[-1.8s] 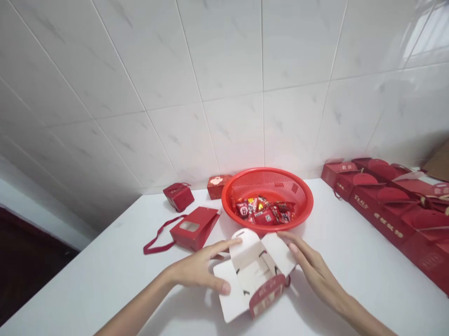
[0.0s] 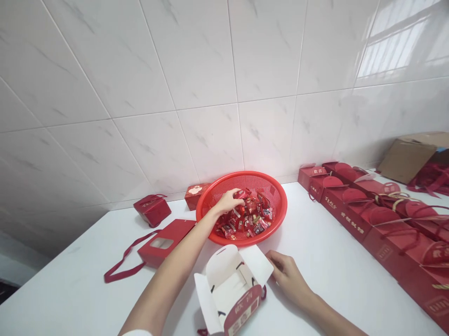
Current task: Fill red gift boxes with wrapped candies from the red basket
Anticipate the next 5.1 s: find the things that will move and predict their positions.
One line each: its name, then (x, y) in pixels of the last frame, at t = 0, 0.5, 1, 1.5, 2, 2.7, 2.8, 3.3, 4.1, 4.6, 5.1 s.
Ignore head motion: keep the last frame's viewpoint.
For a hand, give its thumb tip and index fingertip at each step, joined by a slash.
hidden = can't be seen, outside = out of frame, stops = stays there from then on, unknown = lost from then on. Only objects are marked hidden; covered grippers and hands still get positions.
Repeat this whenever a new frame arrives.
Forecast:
red gift box with white interior: (233, 293) (234, 293) (235, 292) (237, 290) (237, 290) (236, 291) (235, 292) (227, 311) stops
red plastic basket of candies: (241, 208) (241, 208) (241, 208) (241, 208) (241, 208) (241, 208) (241, 208) (231, 205) (222, 206) (236, 209) hidden
bunch of red wrapped candies: hidden hidden hidden hidden hidden (242, 201) (243, 203) (248, 206) (261, 223) (262, 226) (260, 237)
left hand: (244, 204)/(245, 193) (241, 203)/(246, 190) (247, 207)/(249, 197) (248, 234)/(265, 221) (247, 226)/(255, 225) (247, 214)/(248, 202) (244, 216)/(249, 200) (244, 214)/(249, 196) (251, 220)/(255, 206) (254, 251)/(262, 247) unknown
right hand: (263, 258)/(267, 272) (264, 262)/(268, 273) (265, 264)/(267, 274) (264, 264)/(264, 275) (264, 265)/(264, 276) (266, 267)/(265, 277) (266, 267)/(266, 277) (275, 250)/(273, 261) (260, 220)/(265, 229) (265, 221)/(267, 222) (256, 232)/(258, 236)

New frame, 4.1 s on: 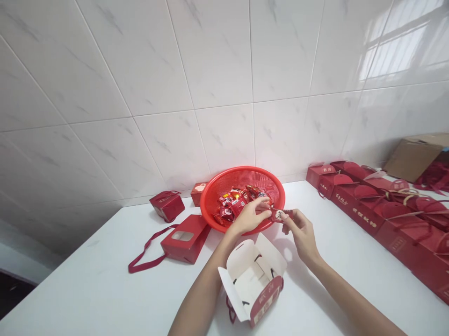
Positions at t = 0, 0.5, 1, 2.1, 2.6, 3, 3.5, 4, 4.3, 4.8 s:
red plastic basket of candies: (243, 200) (254, 203) hidden (263, 205) (262, 205) (265, 202) (267, 199) (265, 196) (266, 198) (268, 200)
bunch of red wrapped candies: (280, 216) (286, 217) (282, 228) (291, 227) (290, 227) (292, 226) (291, 227) (288, 233) (283, 238) (277, 243)
left hand: (270, 213)/(272, 200) (272, 243)/(279, 239) unknown
right hand: (282, 212)/(285, 220) (289, 211)/(288, 214) (279, 223)/(278, 227) (289, 219)/(287, 223) (287, 220)/(285, 224) (289, 220)/(285, 221) (290, 219)/(286, 223) (285, 222)/(283, 229) (278, 229)/(276, 237) (272, 234)/(271, 246)

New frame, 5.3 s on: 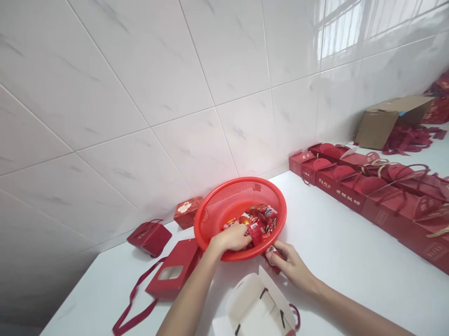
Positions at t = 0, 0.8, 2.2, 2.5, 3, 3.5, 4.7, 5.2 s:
bunch of red wrapped candies: (273, 258) (279, 257) (269, 184) (269, 185) (268, 185) (268, 185) (259, 190) (260, 191)
left hand: (251, 237)/(249, 244) (251, 211)/(252, 202) (264, 226)/(263, 211) (262, 231)/(265, 216) (244, 207)/(248, 193) (241, 195)/(240, 184) (242, 200)/(245, 190) (249, 222)/(261, 208)
right hand: (263, 252)/(265, 261) (272, 264)/(277, 270) (264, 176)/(267, 178) (263, 176)/(267, 178) (262, 176)/(266, 178) (262, 177)/(264, 179) (253, 184)/(256, 185) (255, 184)/(256, 185)

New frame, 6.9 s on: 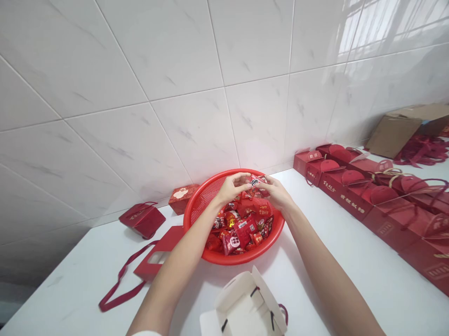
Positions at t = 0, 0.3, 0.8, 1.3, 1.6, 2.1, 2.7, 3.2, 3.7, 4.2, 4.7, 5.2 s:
left hand: (254, 186)/(253, 177) (253, 186)/(251, 176) (247, 207)/(251, 203) (243, 215)/(252, 203) (240, 200)/(247, 190) (231, 187)/(235, 187) (233, 188)/(245, 185) (240, 186)/(249, 179) (252, 202)/(260, 202) (259, 212)/(262, 212) (259, 225)/(267, 221) (261, 204)/(257, 203)
right hand: (253, 184)/(255, 180) (253, 184)/(255, 179) (257, 180)/(262, 179) (256, 180)/(262, 179) (256, 180)/(262, 179) (256, 180)/(260, 179) (256, 180)/(258, 180) (255, 181)/(257, 179) (257, 180)/(260, 178) (257, 180)/(260, 177) stops

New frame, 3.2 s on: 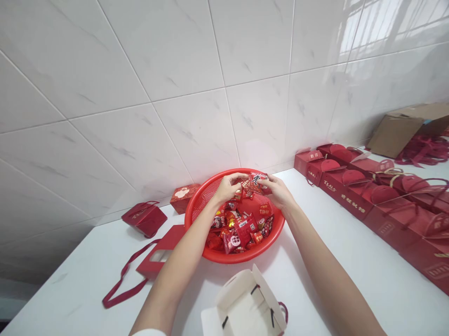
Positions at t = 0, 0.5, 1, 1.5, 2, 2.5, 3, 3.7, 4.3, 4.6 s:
bunch of red wrapped candies: (259, 183) (261, 181) (261, 180) (262, 182) (263, 180) (260, 182) (260, 198) (261, 223) (265, 214) (262, 250)
red and gold candy with round white label: hidden hidden hidden hidden (252, 197) (241, 203) (212, 218) (218, 216) (219, 219) (223, 248)
small orange-red wrapped candy: hidden hidden hidden hidden hidden (219, 202) (177, 238) (184, 248) (184, 246) hidden
left hand: (241, 186)/(249, 178) (252, 201)/(260, 201) (259, 211)/(262, 211) (259, 224)/(267, 220) (261, 204)/(258, 203) (241, 206)/(241, 198) (214, 224)/(202, 210) (212, 228)/(213, 224) (209, 227)/(207, 241) (216, 235)/(208, 251)
right hand: (255, 181)/(257, 179) (257, 180)/(260, 178) (258, 179)/(260, 177) (258, 179)/(259, 177) (260, 177)/(261, 174) (256, 176)/(258, 175) (260, 193)/(255, 185) (253, 221)/(252, 221) (259, 207)/(244, 192) (236, 225)/(237, 238)

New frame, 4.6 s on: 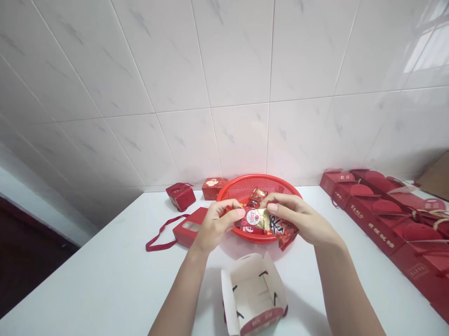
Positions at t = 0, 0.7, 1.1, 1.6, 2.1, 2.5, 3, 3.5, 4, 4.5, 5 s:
red gift box with white interior: (254, 296) (254, 296) (254, 296) (255, 296) (256, 279) (262, 269) stops
bunch of red wrapped candies: (282, 228) (265, 240) (265, 241) (262, 243) (263, 237) (268, 226) (283, 218) (284, 218) (283, 214) (276, 214) (272, 218)
red and gold candy with round white label: (254, 217) (242, 219) (242, 220) (241, 223) (242, 223) (248, 223) (251, 229) (270, 271) stops
small orange-red wrapped candy: hidden hidden hidden (218, 210) (217, 210) (224, 211) (227, 215) (239, 222) (248, 215) (261, 268) (261, 268)
left hand: (248, 210)/(239, 221) (240, 199)/(233, 216) (241, 200)/(235, 215) (240, 203)/(231, 219) (239, 204)/(231, 219) (244, 206)/(237, 221) (250, 211)/(241, 226) (244, 199)/(261, 208) (249, 220)/(260, 198) (263, 222)/(263, 204) (265, 224)/(261, 215)
right hand: (266, 206)/(264, 216) (247, 225)/(254, 235) (248, 226)/(254, 236) (247, 258)/(250, 245) (264, 248)/(257, 249) (266, 233)/(265, 229) (272, 226)/(270, 218) (273, 223)/(271, 216) (272, 215)/(270, 213) (263, 213)/(262, 209) (258, 211)/(260, 206)

